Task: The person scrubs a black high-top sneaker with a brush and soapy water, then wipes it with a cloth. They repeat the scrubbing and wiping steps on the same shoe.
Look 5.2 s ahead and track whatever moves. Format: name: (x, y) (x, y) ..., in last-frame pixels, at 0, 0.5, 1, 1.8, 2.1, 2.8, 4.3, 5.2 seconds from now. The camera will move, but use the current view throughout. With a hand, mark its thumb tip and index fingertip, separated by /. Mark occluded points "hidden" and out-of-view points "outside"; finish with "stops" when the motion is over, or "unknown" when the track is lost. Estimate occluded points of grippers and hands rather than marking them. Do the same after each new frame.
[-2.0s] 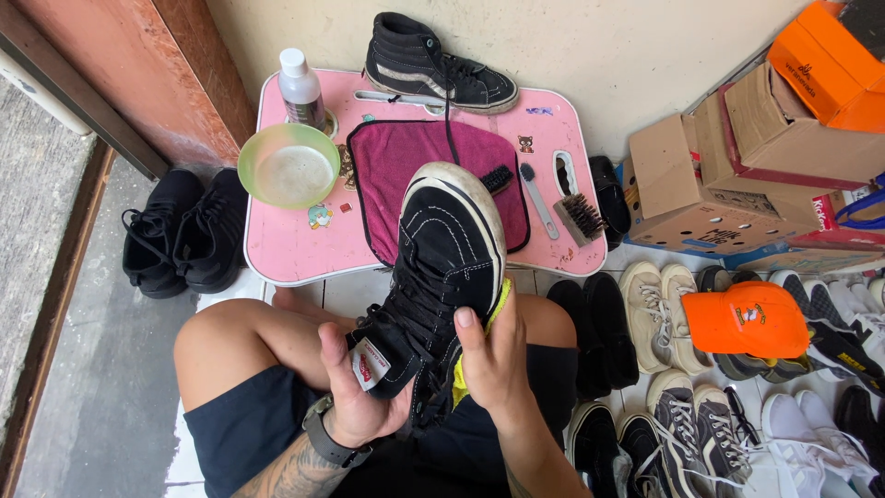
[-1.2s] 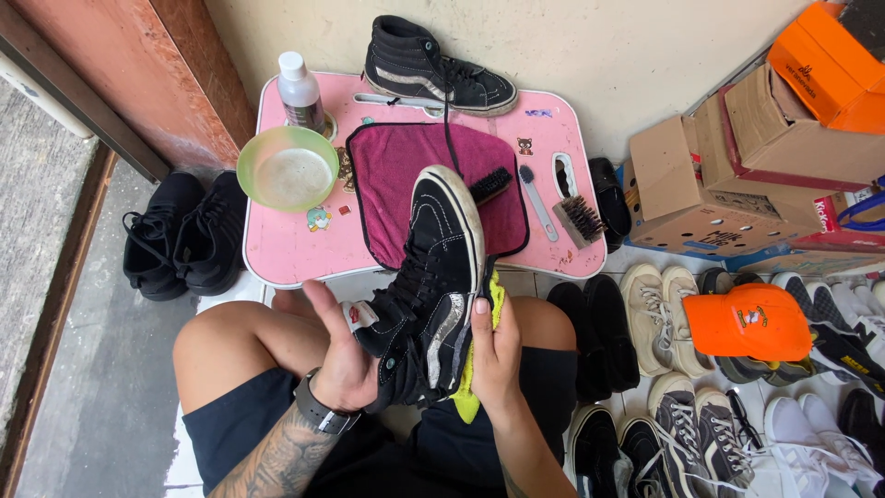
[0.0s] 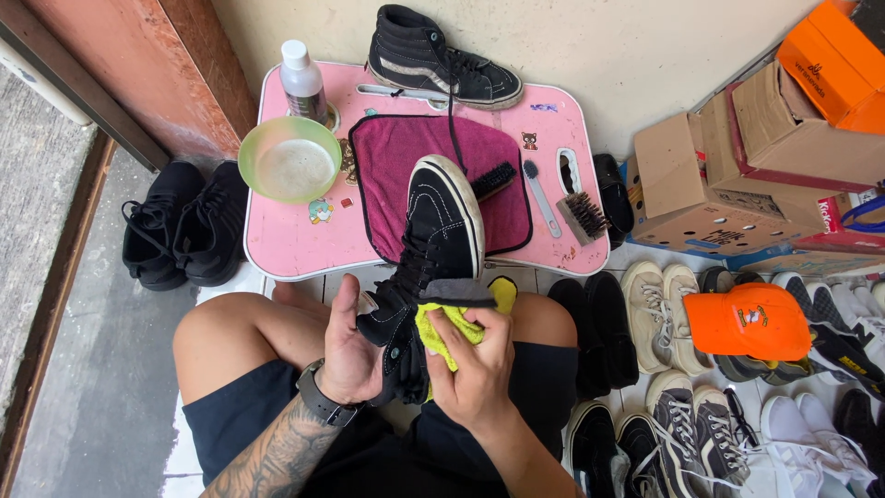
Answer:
black high-top sneaker: (429, 274) (410, 266) (418, 247) (394, 237) (395, 238) (405, 260) (429, 221) (430, 182)
yellow and grey cloth: (456, 318) (432, 408) (435, 367) (442, 379) (446, 364) (483, 359) (450, 340) (451, 323)
left hand: (353, 280)/(437, 278) (328, 260)/(419, 244) (348, 272)/(418, 259) (361, 280)/(414, 247) (368, 285)/(417, 249) (301, 233)/(392, 209) (399, 239)/(404, 242) (422, 279)/(408, 264)
right hand: (435, 345)/(437, 310) (432, 433)/(421, 433) (400, 345)/(406, 327) (446, 323)/(438, 326) (440, 332)/(442, 323) (518, 309)/(491, 313) (463, 261)/(450, 249) (451, 329)/(460, 317)

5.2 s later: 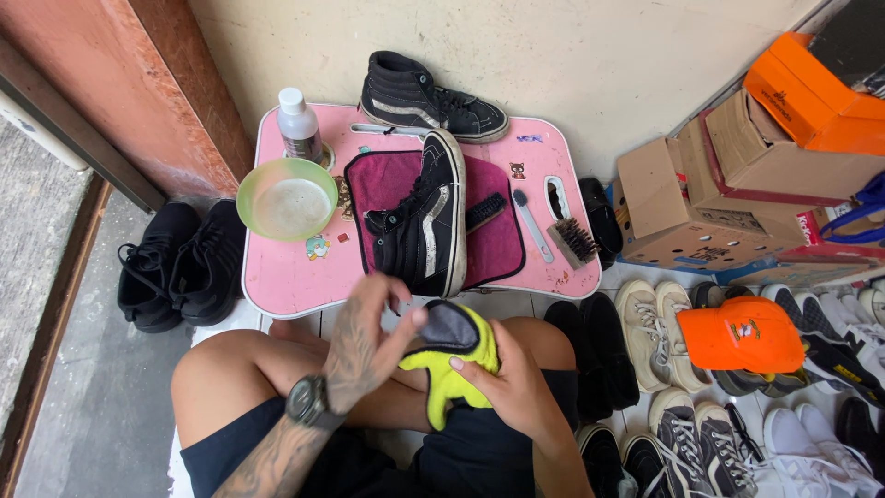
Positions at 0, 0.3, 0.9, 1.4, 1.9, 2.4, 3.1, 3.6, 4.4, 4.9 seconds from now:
black high-top sneaker: (425, 221) (425, 221) (425, 221) (425, 221) (425, 221) (425, 221) (456, 205) (443, 197) (449, 205) (442, 204)
yellow and grey cloth: (451, 353) (440, 365) (265, 433) (252, 399) stops
wooden brush with black bristles: (484, 212) (484, 212) (484, 212) (484, 212) (500, 200) (523, 236) (524, 209) (291, 178) (255, 144) (421, 226)
left hand: (420, 312)/(405, 298) (381, 395)/(385, 388) (116, 367)/(115, 375) (408, 329)/(405, 316) (467, 302)/(460, 292) (455, 298)/(445, 276) (442, 204)/(441, 233) (432, 241)/(426, 265) (427, 238)/(439, 255) (431, 226)/(439, 261)
right hand: (451, 360)/(459, 346) (449, 381)/(460, 340) (322, 393)/(317, 350) (510, 237)/(502, 225) (492, 216)/(506, 197) (529, 229)/(546, 218) (536, 220)/(529, 192) (296, 200)/(294, 167) (275, 171)/(284, 136) (452, 246)/(442, 211)

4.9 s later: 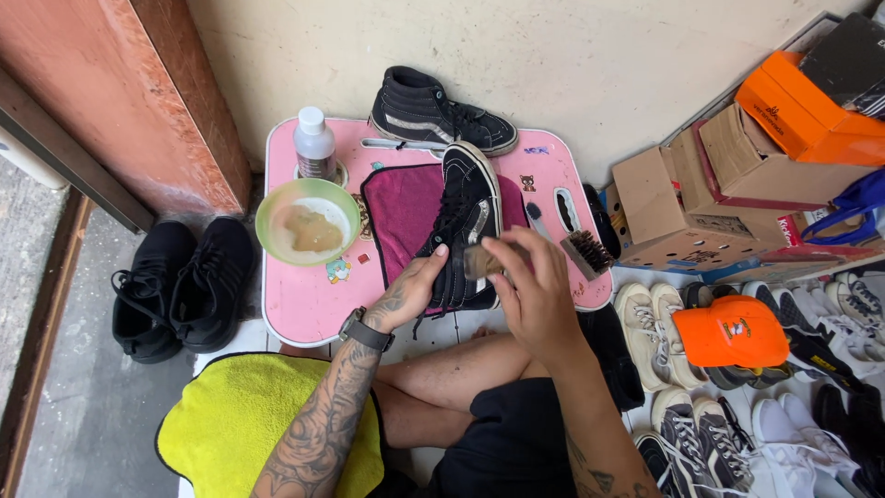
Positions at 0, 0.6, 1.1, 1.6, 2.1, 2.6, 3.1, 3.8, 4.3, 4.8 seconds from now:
black high-top sneaker: (466, 224) (468, 223) (472, 226) (466, 219) (462, 218) (472, 231) (469, 225) (491, 229) (473, 231) (473, 232)
wooden brush with black bristles: (483, 261) (484, 289) (486, 292) (471, 231) (450, 268) (463, 330) (516, 274) (503, 302) (517, 287) (568, 264)
left hand: (456, 247)/(458, 279) (450, 271)/(426, 265) (403, 236)/(415, 231) (440, 232)/(455, 264) (441, 233)/(445, 260) (474, 255)/(463, 290) (475, 270)/(478, 281) (471, 240)/(490, 255) (437, 240)/(469, 243) (439, 253)/(468, 247)
right hand: (496, 274)/(486, 239) (450, 311)/(482, 270) (454, 317)/(481, 276) (453, 260)/(466, 212) (436, 298)/(441, 247) (447, 360)/(453, 319) (493, 308)/(501, 255) (462, 330)/(495, 285) (479, 326)/(494, 269) (520, 294)/(568, 237)

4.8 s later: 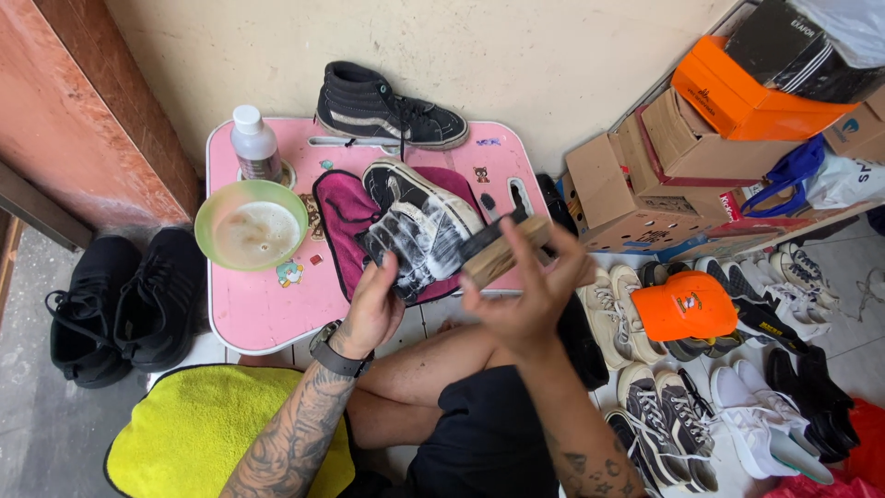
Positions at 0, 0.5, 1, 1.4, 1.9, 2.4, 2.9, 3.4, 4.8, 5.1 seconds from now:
black high-top sneaker: (418, 225) (411, 233) (438, 252) (418, 291) (405, 294) (406, 293) (400, 296) (400, 292) (400, 305) (405, 309)
wooden brush with black bristles: (503, 249) (429, 307) (550, 264) (481, 257) (436, 230) (452, 227) (452, 230) (447, 243) (417, 307) (434, 289)
left hand: (387, 248)/(416, 241) (342, 237)/(405, 221) (387, 255)/(441, 239) (368, 213)/(443, 230) (327, 201)/(401, 231) (398, 252)/(384, 239) (358, 303)/(365, 284) (412, 241)/(408, 236) (406, 229)/(414, 245) (409, 225)/(419, 245)
right hand: (465, 282)/(506, 223) (404, 355)/(426, 292) (493, 322)/(558, 239) (443, 295)/(482, 226) (409, 261)/(433, 205) (421, 250)/(455, 203) (419, 250)/(458, 206) (410, 260)/(453, 218) (420, 355)/(389, 298) (422, 331)/(405, 275)

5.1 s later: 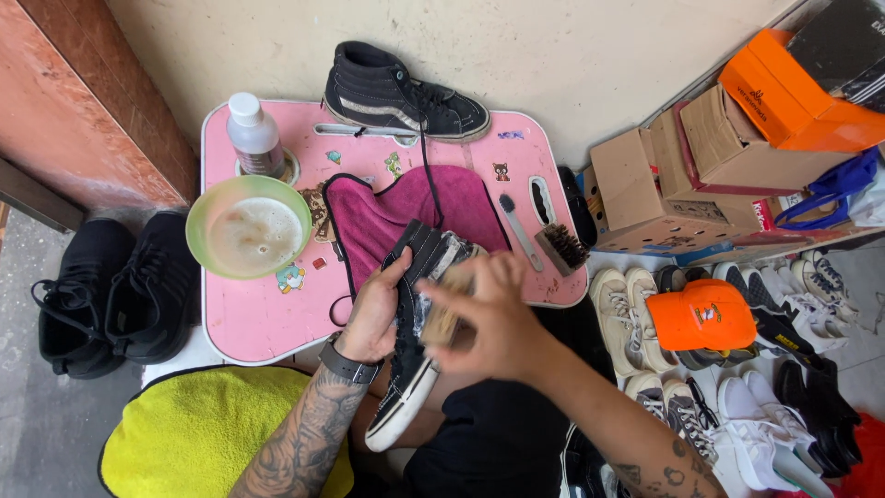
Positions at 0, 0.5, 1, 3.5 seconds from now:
wooden brush with black bristles: (447, 307) (453, 283) (448, 315) (234, 188)
right hand: (432, 352)/(416, 292) (438, 323)/(428, 259) (430, 356)/(425, 286) (228, 197)/(246, 174)

